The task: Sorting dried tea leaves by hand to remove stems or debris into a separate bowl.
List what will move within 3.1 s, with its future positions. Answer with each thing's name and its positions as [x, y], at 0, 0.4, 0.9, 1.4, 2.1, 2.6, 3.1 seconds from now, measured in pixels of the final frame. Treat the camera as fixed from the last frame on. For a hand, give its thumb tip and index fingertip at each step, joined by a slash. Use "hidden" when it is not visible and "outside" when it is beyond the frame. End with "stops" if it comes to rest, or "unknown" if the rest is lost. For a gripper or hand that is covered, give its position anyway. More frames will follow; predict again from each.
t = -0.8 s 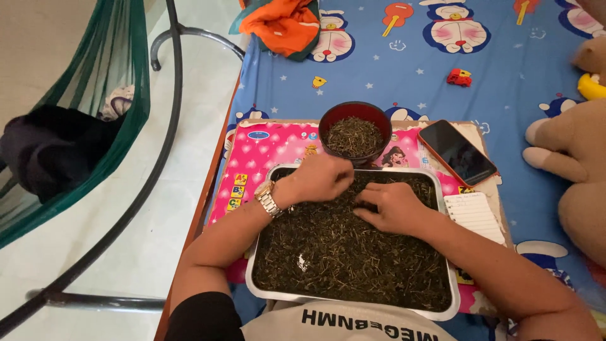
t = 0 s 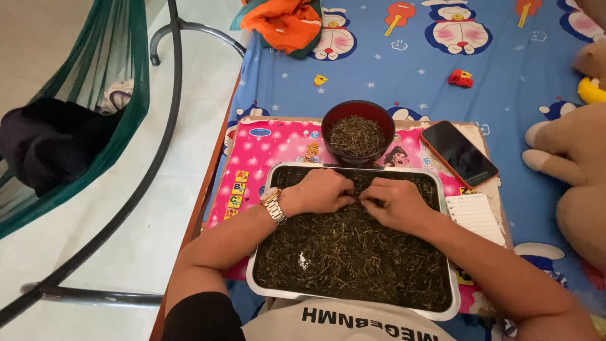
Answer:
small dried tea stem: hidden [363, 196] [361, 202] [359, 209] [352, 125] hidden hidden
left hand: [351, 200]/[350, 194] [359, 195]/[365, 191] [358, 205]/[361, 204] [360, 210]/[358, 215] [350, 135]/[353, 131] [344, 203]/[340, 197] [342, 200]/[340, 198]
right hand: [363, 201]/[364, 201] [365, 195]/[362, 194] [362, 200]/[360, 198] [361, 210]/[353, 180] [359, 201]/[360, 190] [360, 207]/[365, 204] [360, 210]/[366, 208]

